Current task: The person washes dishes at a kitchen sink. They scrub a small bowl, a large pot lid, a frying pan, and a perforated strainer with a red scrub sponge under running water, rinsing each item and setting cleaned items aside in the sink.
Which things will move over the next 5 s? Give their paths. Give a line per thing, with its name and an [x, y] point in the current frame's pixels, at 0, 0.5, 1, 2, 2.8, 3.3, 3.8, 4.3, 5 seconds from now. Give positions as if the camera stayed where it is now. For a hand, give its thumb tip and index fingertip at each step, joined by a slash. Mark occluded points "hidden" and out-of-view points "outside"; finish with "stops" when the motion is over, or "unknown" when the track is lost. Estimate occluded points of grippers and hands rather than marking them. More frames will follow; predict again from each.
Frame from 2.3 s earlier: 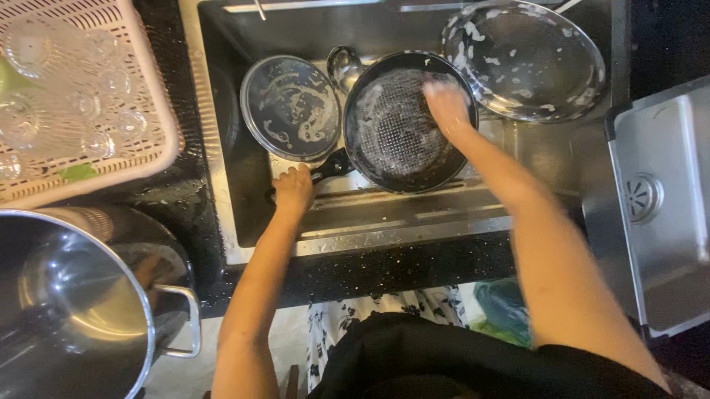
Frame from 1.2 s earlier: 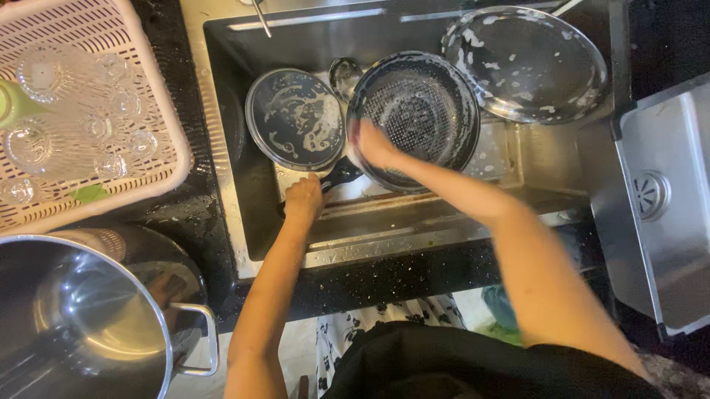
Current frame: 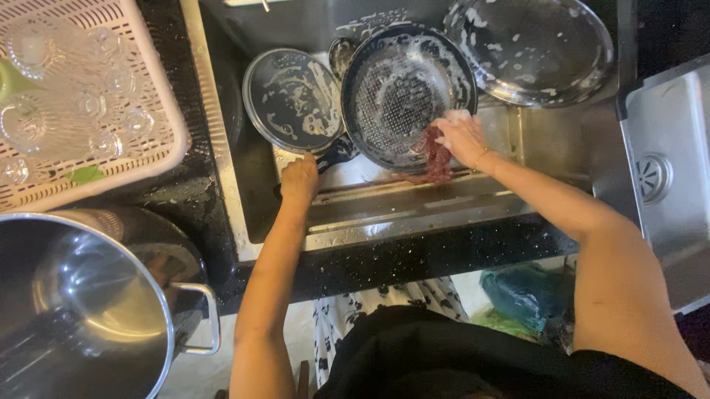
black frying pan: [408, 100] [409, 100] [408, 100] [409, 105] [412, 96] [415, 102] [417, 112] [408, 147] [388, 105]
red mesh scrubber: [436, 153] [425, 149] [414, 133] [362, 84] [339, 142] [344, 119] [393, 143] [416, 123] [397, 48]
left hand: [324, 175]/[309, 163] [325, 175]/[307, 167] [325, 178]/[308, 168] [324, 177]/[308, 168] [311, 155]/[309, 148] [322, 158]/[325, 146] [348, 156]/[339, 149] [394, 155]/[394, 118] [368, 94]/[361, 111]
right hand: [435, 143]/[431, 132] [423, 141]/[414, 130] [417, 143]/[413, 141] [355, 99]/[350, 91] [338, 150]/[331, 136] [341, 137]/[343, 121] [387, 160]/[399, 128] [418, 134]/[409, 115] [394, 70]/[395, 47]

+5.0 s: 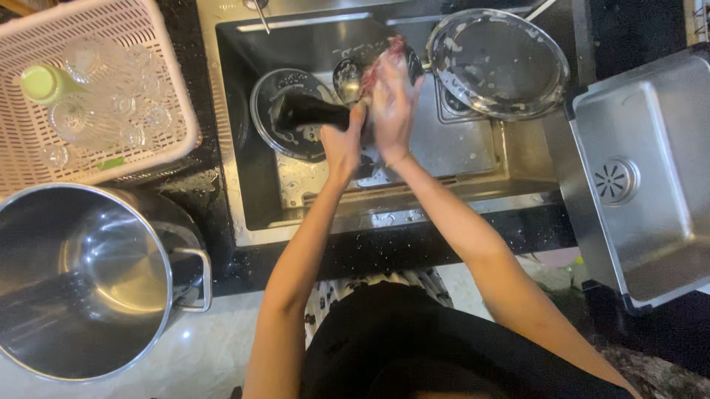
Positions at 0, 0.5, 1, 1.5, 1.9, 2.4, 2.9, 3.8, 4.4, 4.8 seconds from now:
black frying pan: [377, 116] [364, 112] [351, 109] [347, 114] [371, 103] [387, 147] [401, 126] [381, 125] [377, 121] [399, 117]
red mesh scrubber: [383, 67] [394, 110] [362, 109] [400, 141] [427, 104] [404, 92] [425, 118] [364, 163] [412, 146] [350, 80]
left hand: [359, 106]/[355, 122] [336, 131]/[336, 124] [326, 122]/[328, 114] [293, 137]/[310, 127] [307, 156]/[319, 146] [376, 151]/[372, 144] [364, 142]/[352, 120] [296, 113]/[306, 125] [279, 107]/[287, 116] [319, 107]/[325, 117]
right hand: [380, 85]/[382, 66] [407, 79]/[389, 82] [360, 126]/[364, 112] [402, 150]/[411, 135] [441, 69]/[405, 77] [403, 91]/[411, 76] [415, 107]/[422, 109] [368, 164]/[368, 158] [405, 148]/[409, 137] [344, 88]/[350, 86]

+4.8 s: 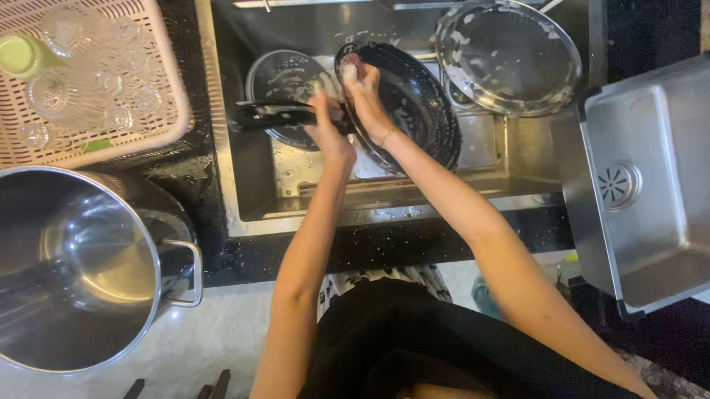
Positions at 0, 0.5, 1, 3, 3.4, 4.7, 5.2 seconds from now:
red mesh scrubber: [352, 67] [374, 145] [374, 158] [431, 149] [427, 147] [446, 150] [437, 158]
left hand: [318, 94]/[325, 105] [310, 94]/[321, 99] [313, 112]/[332, 121] unknown
right hand: [346, 75]/[352, 72] [374, 157]/[380, 141] [376, 166]/[375, 150] [419, 147]/[422, 140] [416, 145]/[418, 138] [445, 141]/[443, 133] [437, 151]/[436, 139]

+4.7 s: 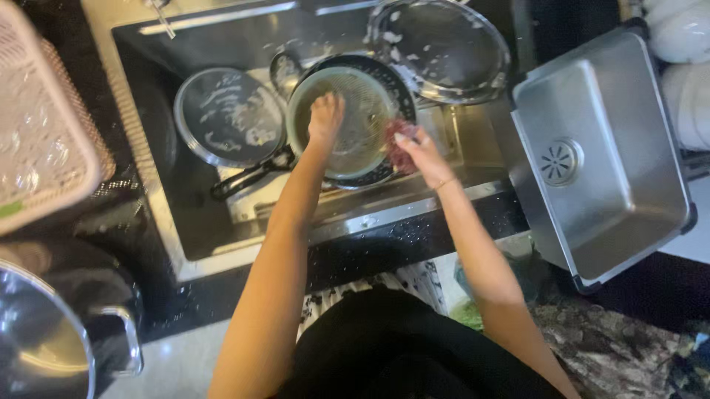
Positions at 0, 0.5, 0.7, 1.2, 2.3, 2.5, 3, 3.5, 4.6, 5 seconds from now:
red mesh scrubber: [401, 146] [392, 156] [384, 154] [396, 148] [348, 133] [347, 139] [344, 140] [365, 135] [338, 154] [395, 135]
small metal utensil: hidden hidden hidden hidden [334, 130] [334, 133] [328, 137] [296, 125] hidden hidden
left hand: [338, 105]/[342, 85] [335, 114]/[331, 107] [337, 106]/[333, 114] [347, 106]/[342, 92] [332, 128]/[337, 132] [334, 132]/[334, 138] [327, 133]/[331, 141] [282, 123]/[287, 129] [325, 129]/[315, 122] [290, 114]/[325, 123]
right hand: [397, 138]/[395, 130] [390, 149]/[388, 137] [383, 149]/[382, 140] [415, 131]/[397, 128] [347, 121]/[350, 115] [347, 123]/[349, 119] [347, 118]/[351, 118] [368, 106]/[369, 112] [331, 170]/[332, 148] [391, 123]/[381, 109]

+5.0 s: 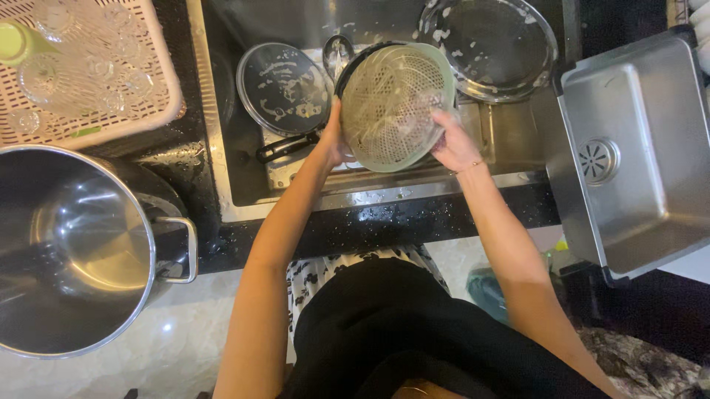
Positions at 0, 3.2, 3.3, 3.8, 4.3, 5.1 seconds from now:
red mesh scrubber: [433, 124] hidden hidden hidden [429, 46] [437, 74]
pale green plastic strainer: [396, 107] [424, 109] [426, 105] [434, 106] [408, 108] [389, 114]
left hand: [335, 95]/[364, 110] [421, 68]/[407, 81] [409, 64]/[402, 80] [430, 72]/[422, 72] [394, 87]/[389, 85] [357, 91]/[344, 108]

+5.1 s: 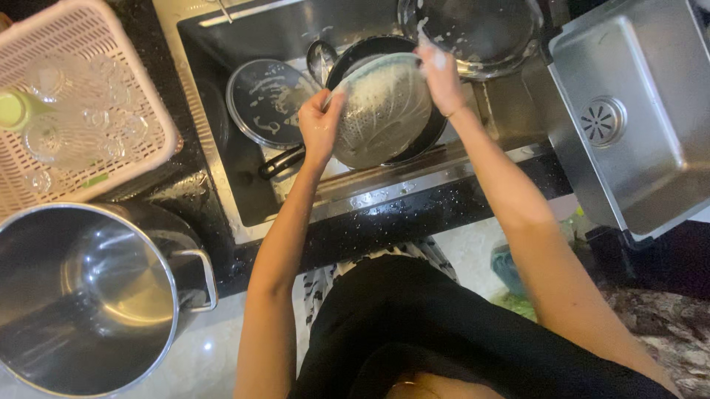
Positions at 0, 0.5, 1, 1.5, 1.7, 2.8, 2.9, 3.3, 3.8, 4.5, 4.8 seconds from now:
red mesh scrubber: [424, 61] [387, 47] [422, 100] [377, 129] [387, 126] [437, 80] [438, 73] [354, 82] [364, 47] [399, 47] [385, 56]
pale green plastic strainer: [380, 111] [373, 114] [357, 94] [343, 68] [342, 72] [351, 98] [344, 97] [338, 69] [342, 97] [378, 100] [361, 96]
left hand: [345, 93]/[336, 112] [339, 95]/[332, 109] [291, 92]/[306, 90] [297, 115]/[312, 104] [300, 121]/[310, 106] [285, 119]/[306, 112] [285, 117]/[305, 112] [312, 108]/[323, 110] [322, 110]/[334, 117] [340, 115]/[344, 135] [340, 101]/[345, 116]
right hand: [418, 46]/[408, 56] [386, 43]/[380, 57] [431, 58]/[403, 60] [401, 95]/[377, 93] [405, 93]/[383, 90] [470, 57]/[446, 49] [465, 50]/[452, 43] [321, 105]/[327, 91] [359, 73]/[359, 55] [387, 20]/[374, 16] [357, 91]/[359, 55]

